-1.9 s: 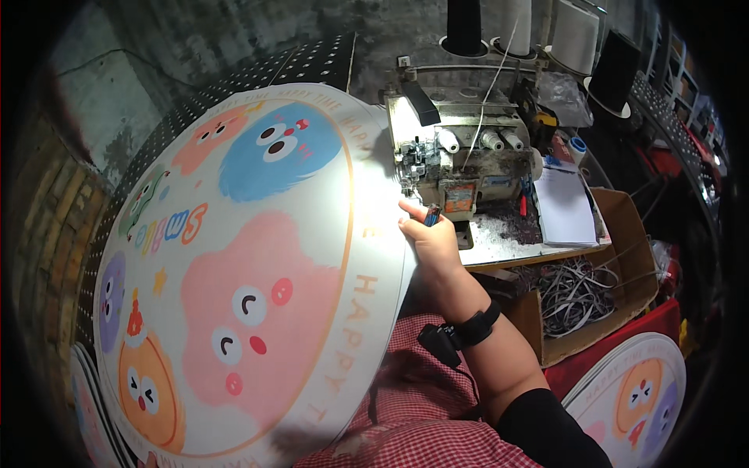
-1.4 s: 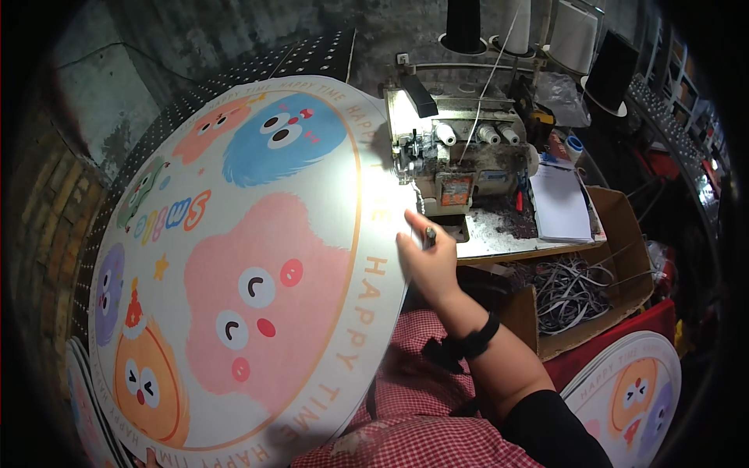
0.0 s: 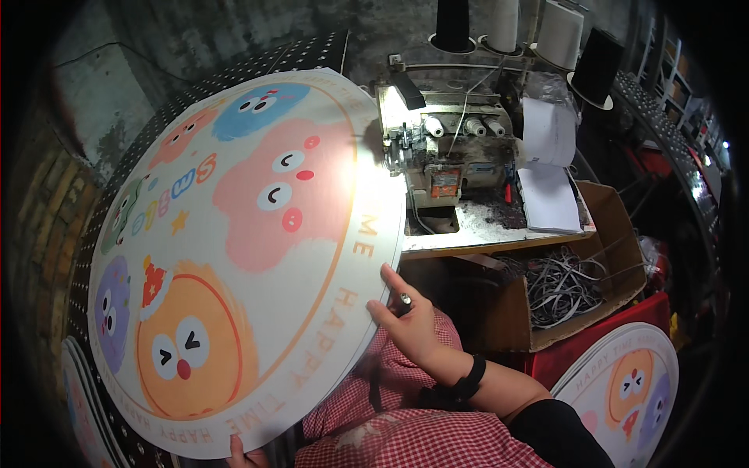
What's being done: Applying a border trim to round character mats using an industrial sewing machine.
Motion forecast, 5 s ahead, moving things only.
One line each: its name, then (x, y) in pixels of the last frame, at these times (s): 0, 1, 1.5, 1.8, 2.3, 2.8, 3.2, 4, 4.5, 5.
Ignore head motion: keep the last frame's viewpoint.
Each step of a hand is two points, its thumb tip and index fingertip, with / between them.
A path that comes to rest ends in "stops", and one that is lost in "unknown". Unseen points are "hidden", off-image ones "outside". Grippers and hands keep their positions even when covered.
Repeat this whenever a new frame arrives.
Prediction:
small thread snips: (404, 302) (391, 306) (397, 301) (392, 308) (398, 300) (402, 287) (401, 296) (395, 297) (402, 296) (408, 284)
left hand: (233, 439)/(224, 424) (229, 439)/(227, 426) (229, 442)/(225, 432) (231, 444)/(230, 432) (229, 443)/(224, 429) (228, 440)/(224, 432) (221, 446)/(214, 437) (233, 448)/(228, 439) (227, 440)/(235, 432) (225, 449)/(237, 451)
right hand: (375, 302)/(388, 265) (367, 306)/(381, 264) (370, 302)/(382, 262) (372, 299)/(384, 262) (370, 303)/(379, 265) (377, 294)/(384, 259) (379, 295)/(383, 262) (376, 291)/(384, 255) (378, 298)/(386, 258) (384, 287)/(393, 249)

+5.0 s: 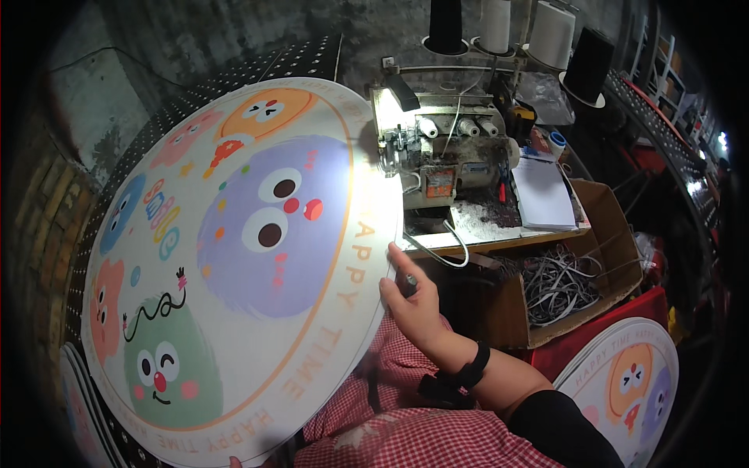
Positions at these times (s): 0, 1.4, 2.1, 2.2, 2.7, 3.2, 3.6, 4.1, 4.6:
small thread snips: (406, 283) (405, 291) (395, 308) (400, 300) (395, 306) (392, 313) (394, 314) (394, 311) (386, 312)
left hand: (225, 452)/(238, 454) (235, 449)/(237, 439) (235, 449)/(239, 435) (235, 448)/(238, 434) (227, 445)/(233, 438) (227, 448)/(230, 434) (240, 449)/(238, 439) (224, 445)/(228, 432) (235, 442)/(234, 432)
right hand: (383, 287)/(391, 249) (382, 291)/(391, 255) (375, 303)/(387, 264) (376, 301)/(388, 262) (371, 307)/(386, 266) (367, 316)/(383, 272) stops

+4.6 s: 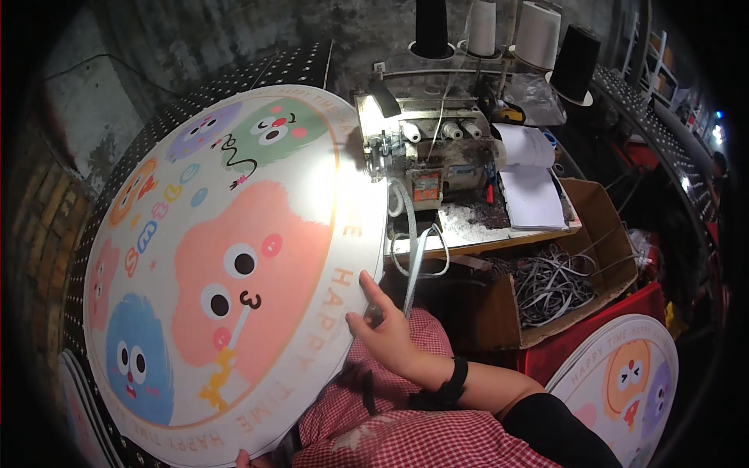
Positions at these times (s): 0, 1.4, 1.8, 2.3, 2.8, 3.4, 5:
small thread snips: (373, 315) (375, 319) (375, 316) (380, 313) (376, 316) (391, 290) (403, 232)
left hand: (231, 446)/(231, 436) (222, 448)/(225, 427) (227, 450)/(227, 432) (235, 444)/(239, 426) (244, 444)/(255, 437) (239, 447)/(237, 433) (238, 442)/(242, 434)
right hand: (351, 318)/(366, 275) (351, 320)/(369, 277) (353, 319)/(372, 275) (356, 316)/(375, 273) (356, 315)/(371, 273) (370, 292)/(381, 254) (375, 237)/(376, 230)

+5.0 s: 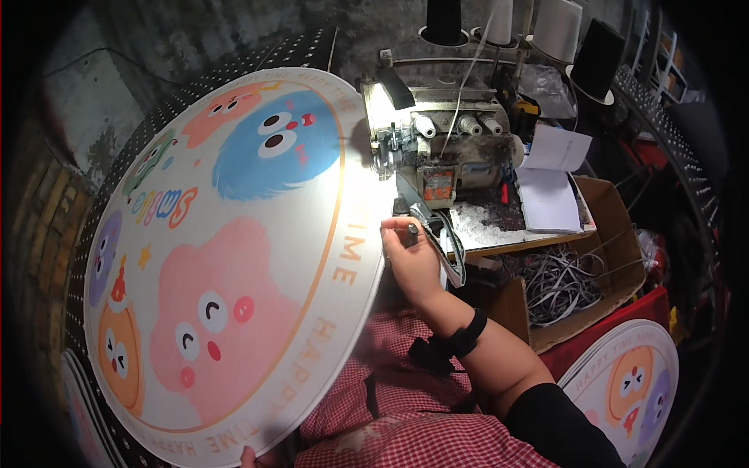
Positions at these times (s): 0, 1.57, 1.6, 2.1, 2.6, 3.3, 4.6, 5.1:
round cartoon character mat: (222, 246) (207, 213) (207, 217) (211, 191) (228, 172) (240, 167) (182, 259) hidden
small thread snips: (411, 234) (341, 216) (339, 217) (340, 222) (357, 203) (347, 199) hidden hidden
left hand: (239, 444)/(243, 436) (193, 383)/(193, 365) (192, 384)/(198, 369) (272, 210)/(297, 181) (324, 167)/(328, 146) (325, 176)/(326, 147) (117, 397)/(109, 397) unknown
right hand: (380, 238)/(381, 231) (313, 214)/(331, 196) (312, 212)/(332, 195) (313, 236)/(330, 191) (360, 180)/(343, 207) (350, 176)/(339, 206) (323, 105)/(322, 103) unknown

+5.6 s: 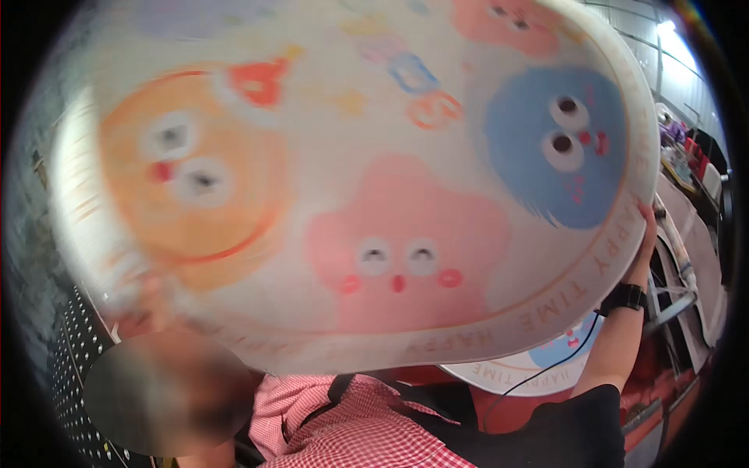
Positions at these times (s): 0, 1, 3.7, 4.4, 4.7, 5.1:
round cartoon character mat: (357, 164) (514, 265) hidden (362, 232) stops
round cartoon character mat: hidden hidden hidden hidden outside (131, 451)
small thread snips: hidden hidden hidden (151, 376) (187, 407) (174, 361)
left hand: (145, 294)/(129, 281) (294, 357)/(293, 352) unknown
right hand: (640, 206)/(628, 198) (557, 396)/(564, 398) (217, 239)/(212, 241) (154, 397)/(155, 396) (184, 423)/(160, 384) (168, 370)/(161, 364)

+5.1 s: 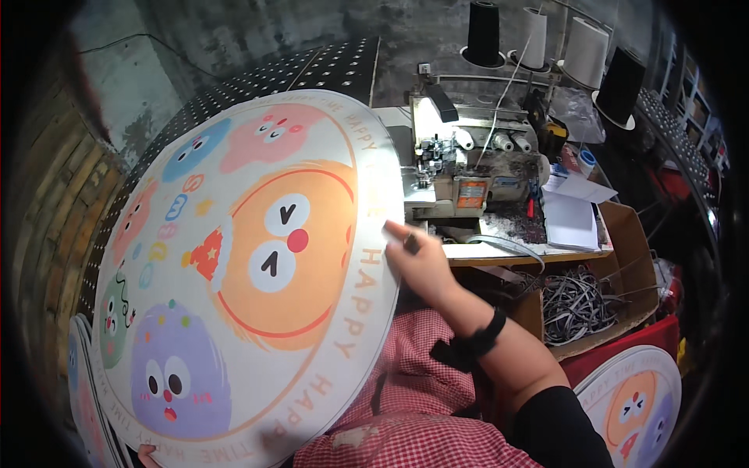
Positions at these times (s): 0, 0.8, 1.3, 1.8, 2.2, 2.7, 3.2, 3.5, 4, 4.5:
round cartoon character mat: (234, 260) (254, 244) (258, 239) (253, 242) (254, 239) (262, 232) (257, 237) (253, 241) stops
small thread snips: (410, 243) (438, 225) (426, 280) (427, 282) (420, 302) (427, 287) (406, 317) (406, 319) (422, 297) (427, 294)
left hand: (146, 444)/(139, 435) (168, 434)/(164, 424) (198, 430)/(193, 418) (242, 425)/(251, 413) (231, 426)/(242, 414) (221, 435)/(226, 421) (236, 435)/(242, 421) (245, 428)/(251, 416) (252, 432)/(258, 423) (234, 437)/(237, 420)
right hand: (392, 243)/(391, 224) (420, 221)/(425, 205) (399, 277)/(412, 249) (403, 280)/(412, 251) (397, 298)/(408, 266) (401, 287)/(415, 254) (384, 314)/(400, 273) (387, 311)/(407, 269) (399, 294)/(412, 258) (402, 291)/(417, 257)

